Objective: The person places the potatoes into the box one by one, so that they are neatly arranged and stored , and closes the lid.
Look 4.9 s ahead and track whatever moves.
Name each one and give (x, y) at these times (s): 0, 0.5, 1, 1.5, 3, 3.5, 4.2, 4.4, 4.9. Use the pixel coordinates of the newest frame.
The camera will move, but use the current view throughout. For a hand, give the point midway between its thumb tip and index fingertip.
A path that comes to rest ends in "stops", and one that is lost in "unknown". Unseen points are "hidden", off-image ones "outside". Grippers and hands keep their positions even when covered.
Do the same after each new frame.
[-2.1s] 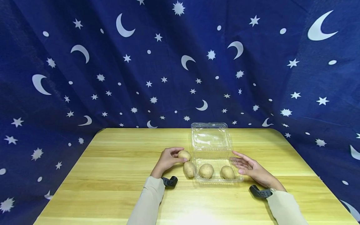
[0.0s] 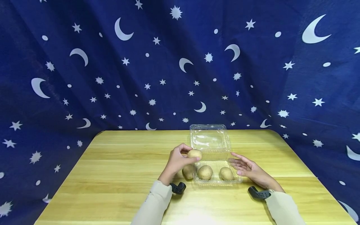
small oval potato: (195, 155) (199, 155) (206, 155) (211, 155) (224, 159) stops
left hand: (200, 156) (205, 157) (213, 157) (218, 156) (231, 162) stops

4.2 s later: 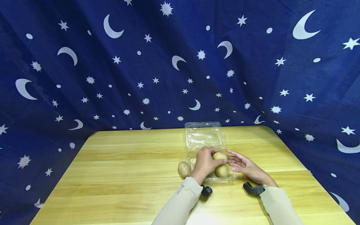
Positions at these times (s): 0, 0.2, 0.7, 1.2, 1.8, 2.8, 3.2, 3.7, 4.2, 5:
left hand: (227, 158) (227, 158) (226, 158) (225, 158) (224, 157) (224, 160) (218, 160) (209, 156) (199, 151) (186, 156)

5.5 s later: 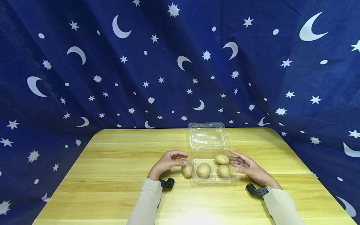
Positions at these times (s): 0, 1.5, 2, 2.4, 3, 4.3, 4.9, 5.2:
oblong potato: (187, 169) (184, 168) (184, 167) (183, 164) (183, 158) (195, 156) (201, 156) (204, 156)
left hand: (191, 161) (191, 169) (189, 166) (188, 164) (189, 159) (201, 157) (208, 157) (210, 157)

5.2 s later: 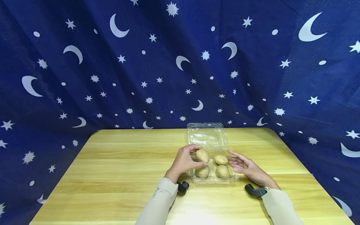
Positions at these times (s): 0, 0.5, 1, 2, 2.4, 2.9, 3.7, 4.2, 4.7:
left hand: (209, 157) (210, 158) (211, 158) (208, 158) (207, 154) (198, 147) (189, 145) (192, 150) (193, 151)

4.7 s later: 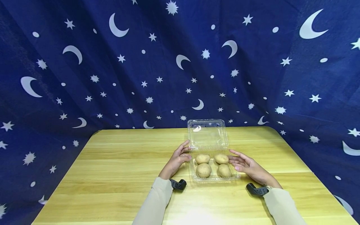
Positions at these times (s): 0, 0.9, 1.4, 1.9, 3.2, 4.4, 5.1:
clear plastic clamshell box: (211, 152) (212, 152) (213, 153) (213, 156) (215, 163) stops
left hand: (194, 151) (194, 150) (195, 152) (195, 154) (197, 156) (199, 161) (200, 163)

